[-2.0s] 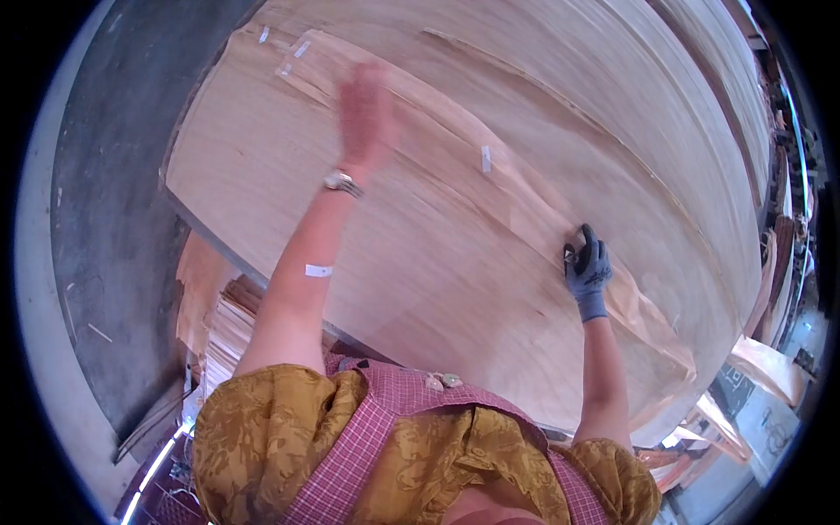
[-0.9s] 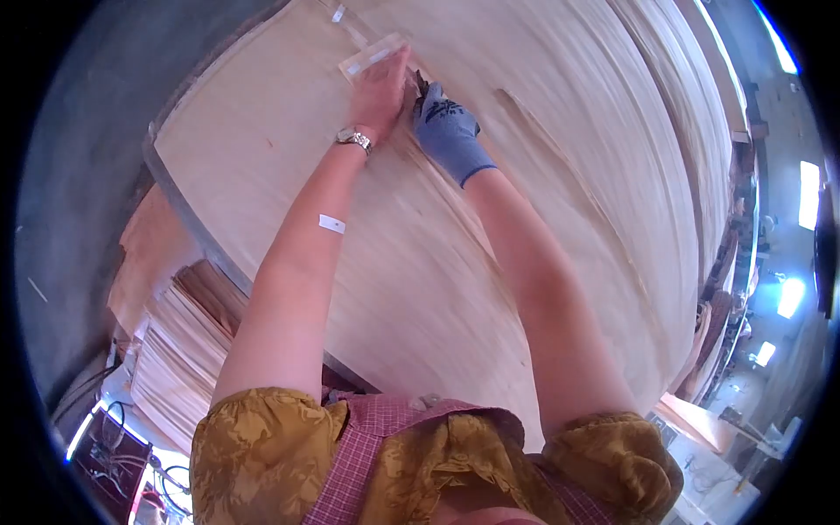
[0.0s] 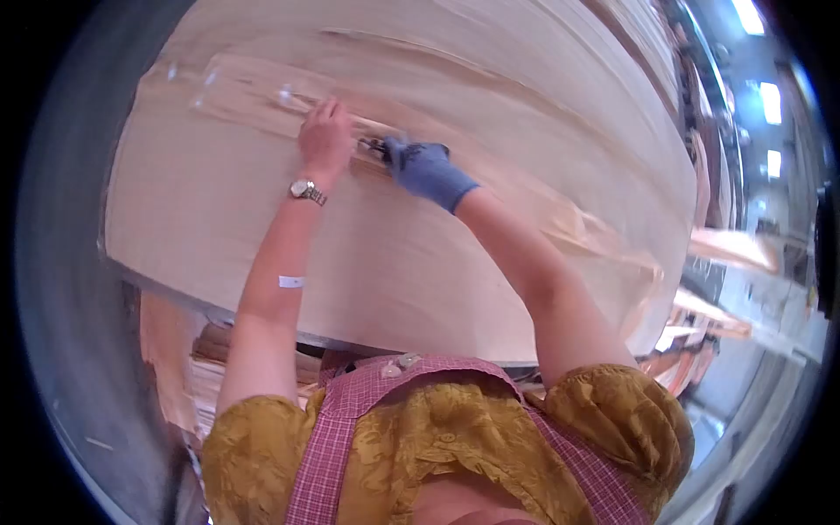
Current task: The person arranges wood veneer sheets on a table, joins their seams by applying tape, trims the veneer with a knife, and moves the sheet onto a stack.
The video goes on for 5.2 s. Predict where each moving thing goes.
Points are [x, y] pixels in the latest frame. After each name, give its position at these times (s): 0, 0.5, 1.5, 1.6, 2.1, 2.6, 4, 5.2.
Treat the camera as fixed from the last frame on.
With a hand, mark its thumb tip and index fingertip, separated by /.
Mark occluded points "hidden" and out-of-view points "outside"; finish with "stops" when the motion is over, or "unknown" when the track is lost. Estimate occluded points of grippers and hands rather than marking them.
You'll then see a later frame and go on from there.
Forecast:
utility knife: [374, 147] [471, 187] [599, 251] [612, 256] [628, 262] [536, 215] [353, 95] [549, 195]
long wood veneer strip: [394, 142] [376, 163] stops
short white tape piece: [291, 281] [371, 303] [454, 326] [458, 327] [458, 323] [347, 264] [243, 221] [472, 298]
left hand: [349, 119]/[345, 97] [444, 173]/[432, 146] [501, 205]/[488, 169] [504, 207]/[492, 171] [514, 204]/[505, 172] [419, 131]/[407, 90] [296, 93]/[250, 48] [526, 195]/[521, 159]
right hand: [399, 159]/[402, 151] [490, 197]/[485, 192] [605, 256]/[604, 252] [615, 261]/[614, 257] [628, 265]/[628, 262] [541, 224]/[540, 210] [369, 105]/[371, 96] [557, 209]/[554, 199]

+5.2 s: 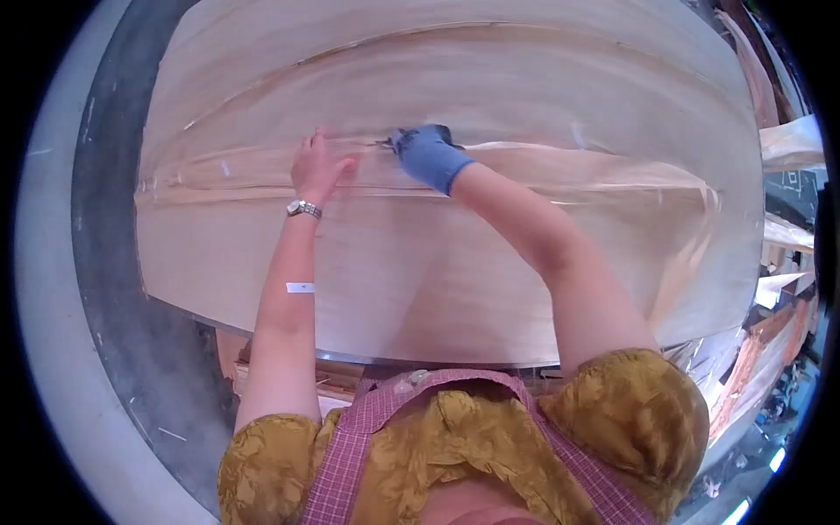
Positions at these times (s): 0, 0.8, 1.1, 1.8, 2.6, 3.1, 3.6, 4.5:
utility knife: [388, 143] [491, 155] [565, 174] [621, 209] [700, 172] [608, 209] [457, 264] hidden
long wood veneer strip: [381, 168] [381, 168] [381, 168] [381, 168] [404, 174] [363, 176] [310, 185] [354, 172]
thin veneer offcuts: hidden hidden hidden [637, 181] [643, 121] [547, 325] [446, 224] [634, 389]
short white tape piece: [299, 287] [383, 312] [380, 313] [377, 313] [381, 306] [387, 292] [398, 278] [388, 279]
left hand: [352, 159]/[322, 128] [472, 175]/[455, 149] [471, 174]/[450, 146] [467, 175]/[452, 147] [468, 173]/[451, 159] stops
right hand: [411, 153]/[406, 144] [515, 171]/[511, 162] [581, 184]/[577, 177] [627, 220]/[629, 213] [690, 174]/[687, 172] [645, 444]/[646, 449] [448, 275]/[459, 247] [653, 387]/[659, 380]

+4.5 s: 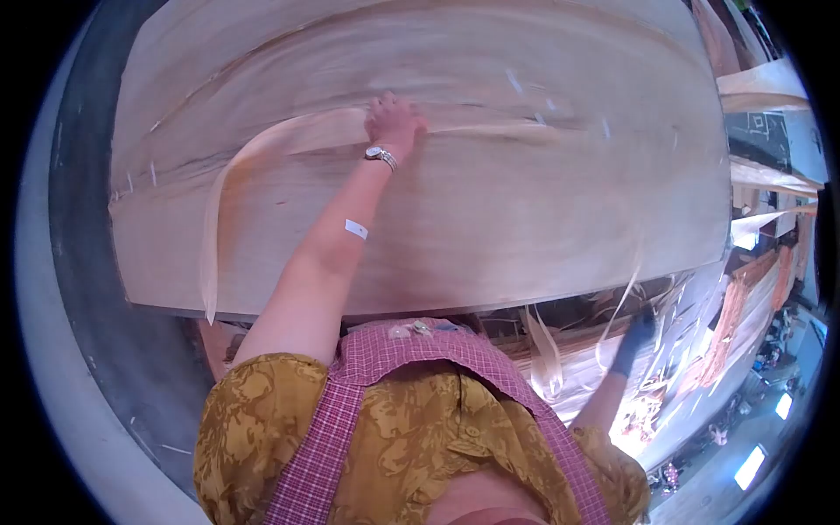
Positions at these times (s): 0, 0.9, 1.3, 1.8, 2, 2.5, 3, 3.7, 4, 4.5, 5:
utility knife: hidden [410, 240] [423, 232] [532, 158] [567, 147] [551, 152] [516, 132] [395, 115] [393, 113] [371, 99] [396, 122]
short white tape piece: [356, 228] [368, 229] [384, 235] [498, 146] [538, 133] [531, 149] [467, 128] [367, 108] [364, 109] hidden hidden
left hand: [420, 124]/[407, 111] [420, 131]/[401, 123] [419, 128]/[404, 123] [459, 151]/[466, 130] [502, 178]/[513, 141] [523, 162]/[529, 138] [443, 165]/[434, 126] [366, 151]/[357, 118] [352, 126]/[356, 103] [361, 127]/[367, 112] [360, 127]/[364, 109]
right hand: [636, 316]/[640, 309] [396, 227]/[382, 227] [420, 244]/[422, 239] [514, 166]/[512, 169] [544, 150]/[540, 149] [540, 156]/[539, 161] [498, 140]/[494, 139] [372, 112]/[374, 118] [372, 110]/[372, 118] [372, 108]/[385, 110] [382, 138]/[404, 128]

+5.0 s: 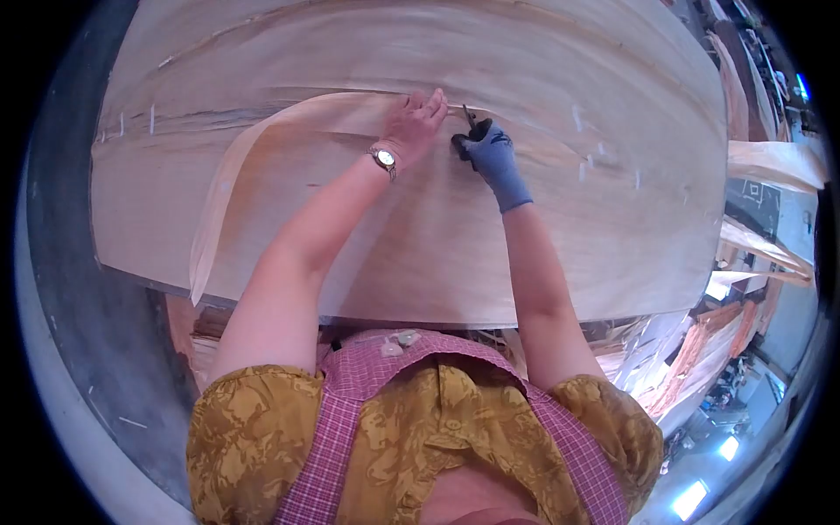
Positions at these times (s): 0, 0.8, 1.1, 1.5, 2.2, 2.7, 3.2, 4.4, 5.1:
utility knife: [472, 125] [496, 164] [495, 164] [490, 158] [555, 353] [550, 367] [518, 373] [247, 333] [95, 313]
long wood veneer strip: [322, 110] [291, 134] [293, 104] [334, 108] [206, 92] stops
thin veneer offcuts: hidden hidden hidden hidden [566, 397] [538, 378] [527, 369] [213, 337] [92, 326]
left hand: [433, 119]/[442, 100] [184, 203]/[202, 197] [175, 124]/[185, 135] [329, 127]/[319, 108] [599, 299]/[618, 289] [598, 297]/[613, 285] [597, 297]/[613, 286] [223, 333]/[228, 327] [86, 320]/[87, 319]
right hand: [455, 138]/[476, 133] [489, 163]/[499, 164] [488, 163]/[498, 163] [487, 161]/[497, 162] [551, 355]/[554, 355] [543, 367]/[557, 367] [515, 377]/[523, 374] [246, 350]/[247, 325] [99, 332]/[96, 308]

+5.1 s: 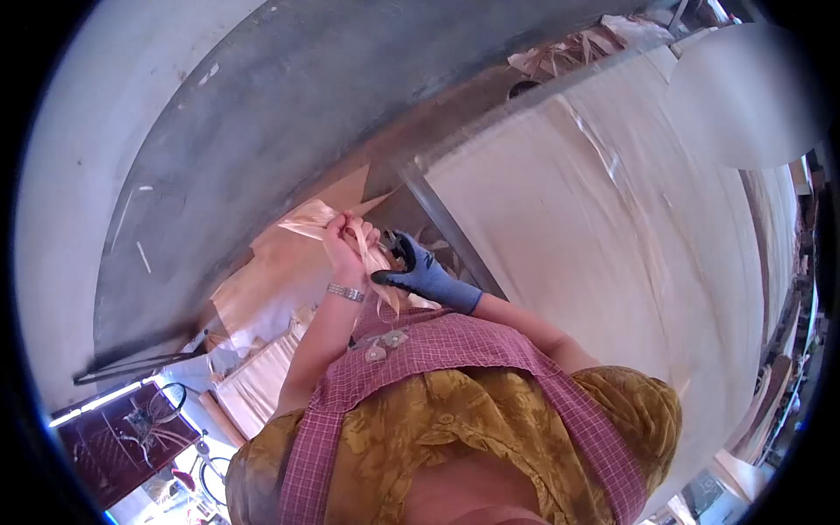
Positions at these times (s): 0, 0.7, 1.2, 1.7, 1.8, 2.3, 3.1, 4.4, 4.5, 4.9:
utility knife: [392, 245] [449, 79] outside outside outside hidden outside [518, 90] [521, 90] [508, 99]
thin veneer offcuts: [354, 243] [417, 43] outside [548, 75] stops
left hand: [343, 214]/[349, 217] [358, 53]/[365, 60] unknown
right hand: [378, 278]/[388, 234] [444, 67]/[446, 71] outside outside outside unknown

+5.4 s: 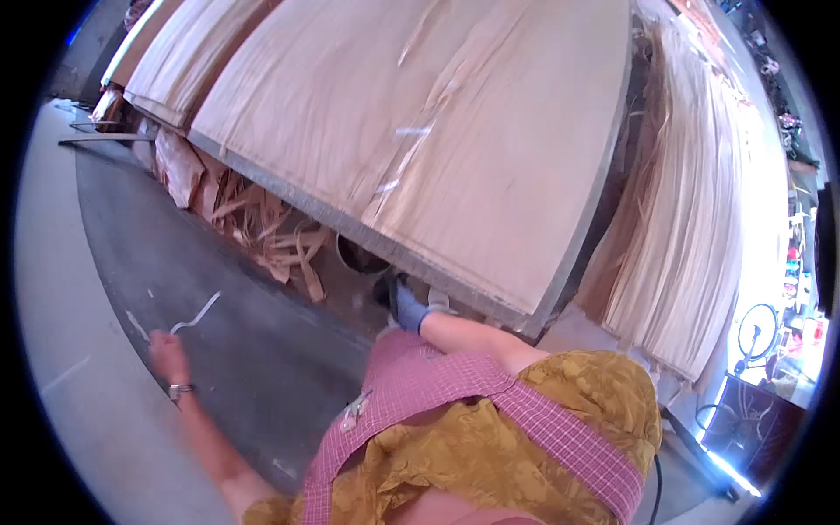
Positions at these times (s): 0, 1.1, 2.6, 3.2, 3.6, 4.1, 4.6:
utility knife: [391, 286] [655, 186] outside outside outside outside outside
long white tape strip: [197, 316] [595, 208] [615, 15] [608, 1] [604, 10] stops
left hand: [168, 337]/[165, 339] [473, 246]/[468, 257] outside outside outside outside outside
right hand: [385, 274]/[376, 279] [660, 192]/[658, 192] outside outside outside outside outside

